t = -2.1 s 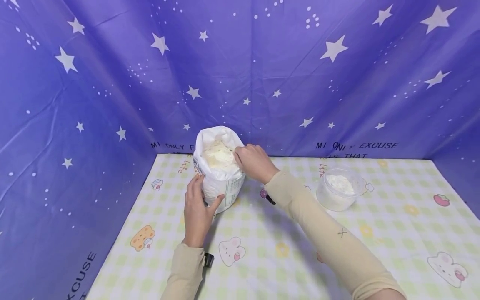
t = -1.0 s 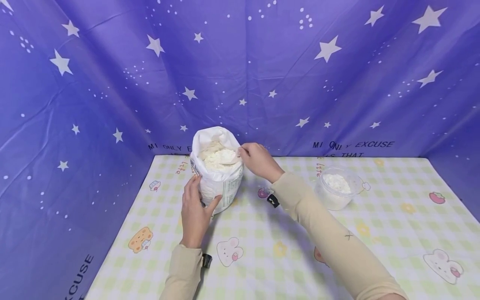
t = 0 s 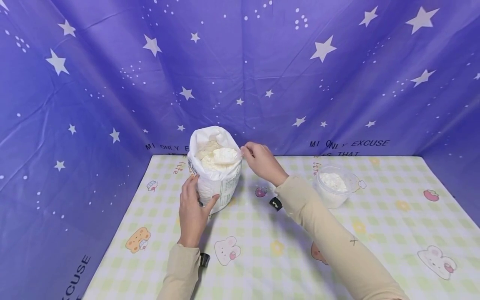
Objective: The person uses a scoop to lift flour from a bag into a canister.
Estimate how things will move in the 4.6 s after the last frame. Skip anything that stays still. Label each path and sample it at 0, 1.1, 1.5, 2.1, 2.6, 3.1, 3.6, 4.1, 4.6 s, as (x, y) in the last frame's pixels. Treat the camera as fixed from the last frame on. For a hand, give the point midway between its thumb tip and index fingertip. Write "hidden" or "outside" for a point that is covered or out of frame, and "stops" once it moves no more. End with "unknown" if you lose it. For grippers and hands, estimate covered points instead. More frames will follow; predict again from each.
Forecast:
translucent plastic scoop: (228, 155) (240, 151) (247, 151) (259, 151) (277, 152) (298, 156) (315, 162) (330, 169) (339, 172)
right hand: (248, 152) (260, 151) (269, 153) (283, 155) (301, 155) (323, 161) (343, 170) (360, 177) (370, 181)

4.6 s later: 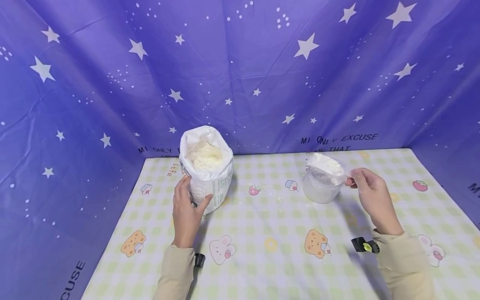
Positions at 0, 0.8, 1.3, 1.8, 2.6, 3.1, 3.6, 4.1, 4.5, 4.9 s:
translucent plastic scoop: (329, 167) (339, 173) (344, 174) (345, 172) (344, 172) (345, 169) (347, 166) (348, 162) (343, 153) (324, 148)
right hand: (358, 174) (371, 178) (371, 177) (369, 172) (374, 169) (377, 167) (379, 164) (377, 162) (368, 151) (349, 145)

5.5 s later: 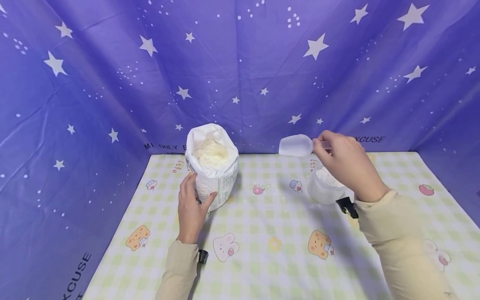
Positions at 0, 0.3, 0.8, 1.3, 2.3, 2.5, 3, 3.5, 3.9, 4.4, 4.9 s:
translucent plastic scoop: (299, 146) (283, 150) (260, 153) (240, 154) (224, 157) (221, 156) (217, 158) hidden hidden hidden (215, 153)
right hand: (322, 145) (305, 149) (280, 151) (259, 153) (242, 158) (239, 157) (235, 158) (227, 159) (223, 159) (221, 159) (230, 154)

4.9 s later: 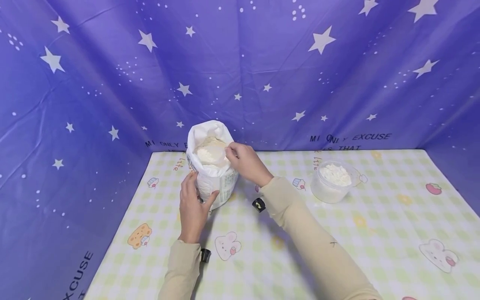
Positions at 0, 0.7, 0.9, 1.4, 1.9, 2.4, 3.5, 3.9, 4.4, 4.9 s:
translucent plastic scoop: (217, 152) (223, 153) (226, 153) (240, 152) (258, 154) (278, 155) (317, 165) (334, 168) (351, 172) (354, 173)
right hand: (232, 153) (249, 154) (253, 154) (266, 155) (286, 158) (307, 161) (348, 171) (366, 175) (385, 177) (385, 175)

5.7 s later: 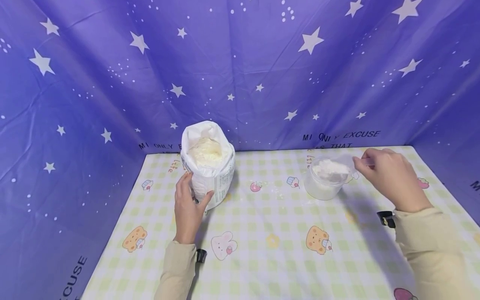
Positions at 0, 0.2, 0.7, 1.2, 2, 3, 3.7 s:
translucent plastic scoop: (341, 165) (343, 163) (344, 162) (341, 161) (304, 170) (275, 189) hidden
left hand: (208, 183) (208, 183) (207, 183) (208, 182) (207, 182) (225, 199) unknown
right hand: (368, 164) (368, 162) (371, 161) (367, 162) (328, 175) (296, 193) unknown

